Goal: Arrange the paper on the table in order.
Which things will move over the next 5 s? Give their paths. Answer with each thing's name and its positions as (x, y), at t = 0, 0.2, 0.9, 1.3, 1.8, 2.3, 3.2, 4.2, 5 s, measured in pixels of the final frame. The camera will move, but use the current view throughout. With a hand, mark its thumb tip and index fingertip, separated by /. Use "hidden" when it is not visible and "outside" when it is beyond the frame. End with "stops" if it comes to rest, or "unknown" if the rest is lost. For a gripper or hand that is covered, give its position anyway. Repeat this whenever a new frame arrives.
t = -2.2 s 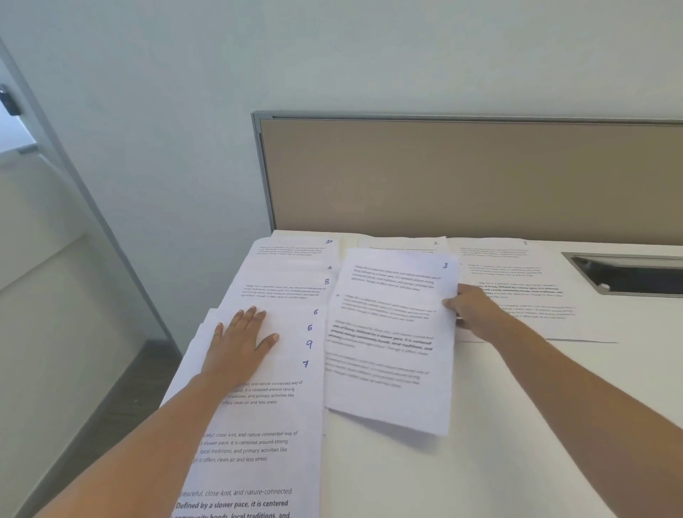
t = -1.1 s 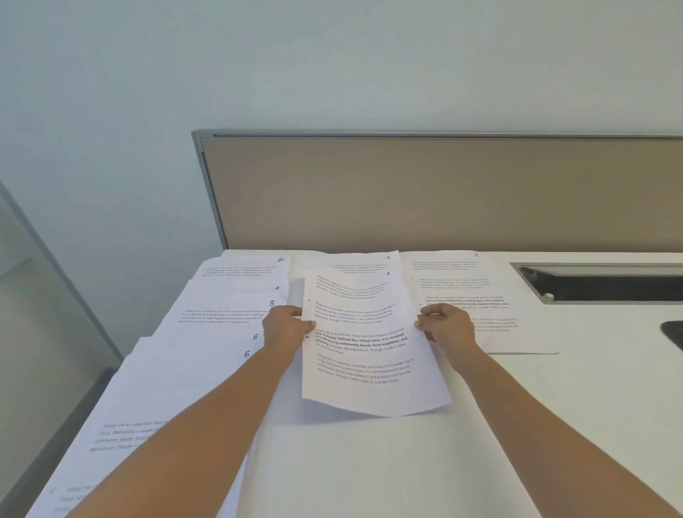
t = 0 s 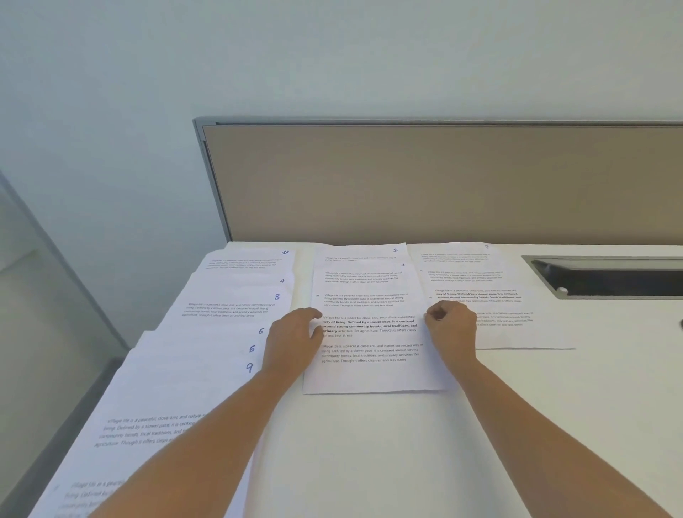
printed sheet numbered 4: (243, 279) (243, 279) (243, 279) (243, 279) (243, 279) (237, 278) (245, 269) (288, 301) (373, 267)
left hand: (317, 320)/(317, 308) (309, 326)/(310, 314) (191, 350)/(191, 332) (194, 351)/(191, 326) (212, 329)/(204, 306) (208, 337)/(207, 310) (217, 335)/(208, 309) (222, 335)/(214, 310) (242, 326)/(232, 307)
right hand: (434, 316)/(429, 316) (430, 320)/(427, 318) (376, 342)/(375, 339) (333, 343)/(330, 342) (288, 296)/(287, 297) (286, 284)/(286, 285) (271, 272)/(289, 273) (302, 296)/(305, 296) (436, 238)/(442, 251)

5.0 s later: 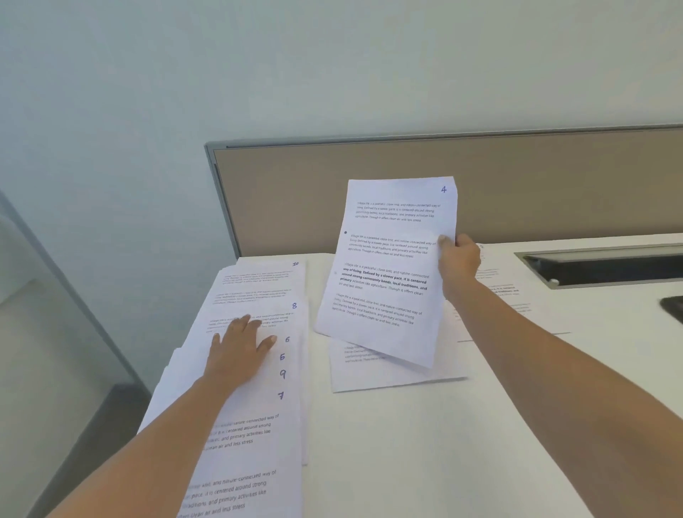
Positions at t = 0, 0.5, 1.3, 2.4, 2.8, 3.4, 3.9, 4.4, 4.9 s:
printed sheet numbered 4: (391, 269) (473, 270) (502, 312) (495, 305) stops
left hand: (271, 333)/(258, 316) (406, 284)/(386, 278) (433, 318)/(420, 304) (430, 329)/(415, 312) (430, 329)/(414, 314) (418, 351)/(401, 330) (313, 409)/(303, 384) (236, 422)/(228, 394) (228, 436)/(220, 388)
right hand: (445, 240)/(453, 251) (523, 236)/(527, 242) (560, 298)/(559, 288) (512, 297)/(509, 296) (510, 300)/(509, 300) (469, 341)/(468, 337) (395, 416)/(398, 416) (312, 384)/(309, 362) (285, 364)/(290, 330)

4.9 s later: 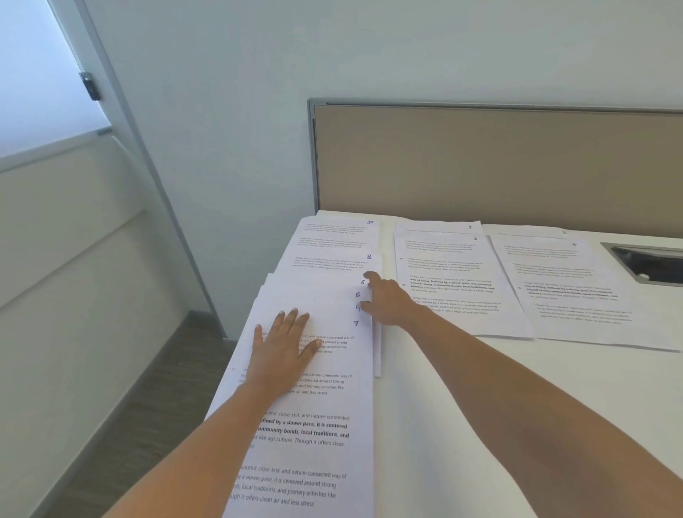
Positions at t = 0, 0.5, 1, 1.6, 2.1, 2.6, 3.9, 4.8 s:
printed sheet numbered 5: (318, 292) (318, 292) (324, 290) (341, 280) (366, 274) (400, 349) (501, 304) (489, 285)
left hand: (317, 341)/(305, 310) (318, 342)/(306, 310) (317, 341)/(305, 309) (321, 335)/(307, 308) (361, 321)/(348, 291) (350, 330)/(338, 299) (426, 281)/(417, 269) (429, 291)/(419, 274)
right hand: (360, 301)/(365, 275) (358, 300)/(369, 272) (365, 292)/(365, 295) (383, 291)/(387, 290) (377, 278)/(391, 286) (416, 290)/(421, 292) (528, 271)/(524, 270) (517, 286)/(508, 282)

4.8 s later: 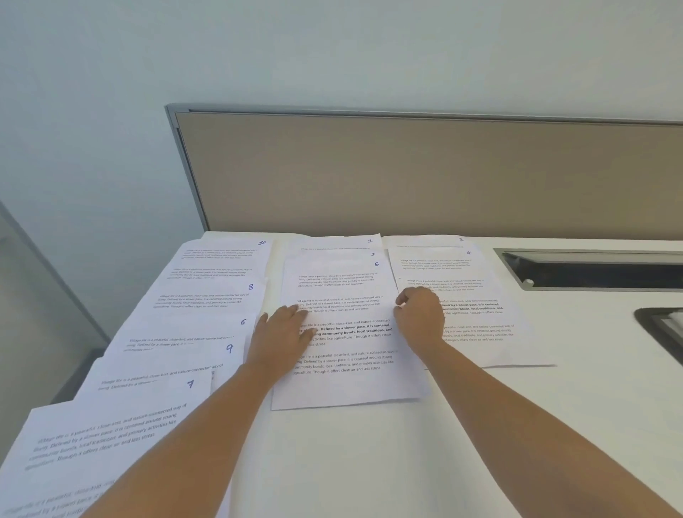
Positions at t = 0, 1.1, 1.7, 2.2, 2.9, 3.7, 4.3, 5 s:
printed sheet numbered 5: (347, 327) (289, 337) stops
printed sheet numbered 6: (192, 324) (192, 324) (192, 324) (192, 324) (237, 343) (293, 346) (401, 308) (488, 326)
left hand: (312, 324)/(305, 303) (251, 332)/(248, 309) (187, 373)/(181, 337) (175, 381)/(183, 337) (166, 383)/(174, 339) (178, 374)/(178, 340) (296, 316)/(290, 308) (425, 332)/(418, 324)
right hand: (405, 307)/(398, 303) (352, 321)/(350, 320) (283, 324)/(281, 314) (241, 329)/(246, 301) (269, 305)/(275, 303) (334, 321)/(341, 311) (465, 305)/(457, 287) (539, 330)/(531, 320)

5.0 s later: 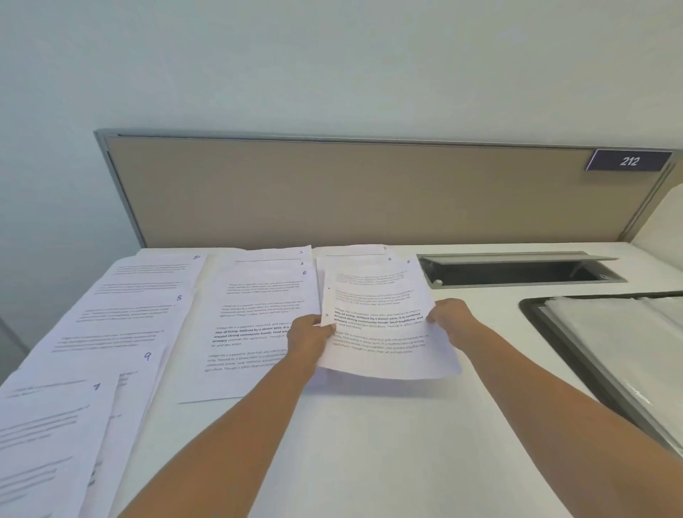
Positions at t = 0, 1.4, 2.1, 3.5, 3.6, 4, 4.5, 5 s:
printed sheet numbered 7: (43, 454) (43, 454) (43, 454) (43, 454) (43, 454) (62, 498) (49, 505) (42, 456)
left hand: (333, 328)/(329, 322) (323, 347)/(312, 322) (319, 343)/(310, 322) (100, 460)/(114, 412) (75, 459)/(72, 420) outside outside outside
right hand: (432, 321)/(429, 313) (381, 322)/(387, 309) (377, 321)/(383, 308) (241, 409)/(254, 410) (212, 420)/(228, 418) (77, 459)/(105, 421) (75, 475)/(122, 421) (108, 438)/(137, 426)

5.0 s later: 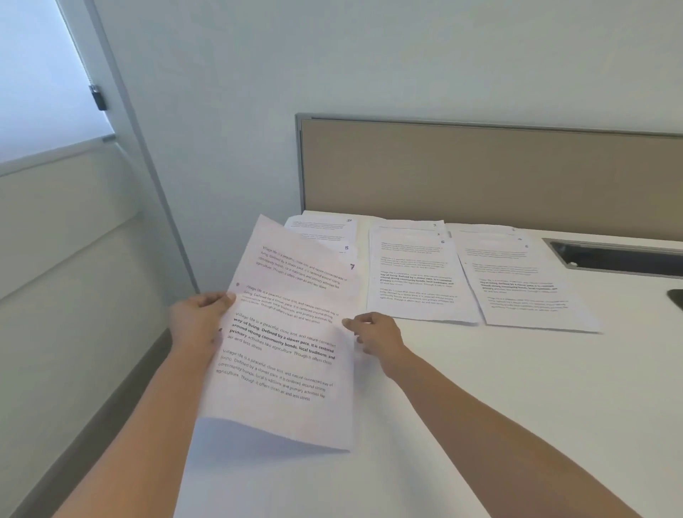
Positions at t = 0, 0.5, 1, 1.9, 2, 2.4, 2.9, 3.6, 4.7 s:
printed sheet numbered 7: (283, 333) (405, 319) (432, 298) (428, 287) stops
printed sheet numbered 8: (329, 247) (329, 247) (329, 247) (329, 247) (329, 247) (329, 247) (311, 259) (343, 262) (535, 299)
left hand: (236, 298)/(231, 294) (352, 302)/(342, 288) (385, 293)/(380, 277) (371, 300)/(378, 297) (363, 306)/(371, 303) (291, 321)/(294, 312) (295, 309)/(283, 290) (297, 309)/(286, 290) (483, 295)/(474, 299)
right hand: (346, 322)/(355, 321) (463, 297)/(465, 291) (477, 278)/(478, 274) (443, 288)/(441, 289) (429, 296)/(426, 295) (392, 320)/(388, 320) (356, 290)/(360, 291) (386, 271)/(383, 271) (607, 309)/(602, 308)

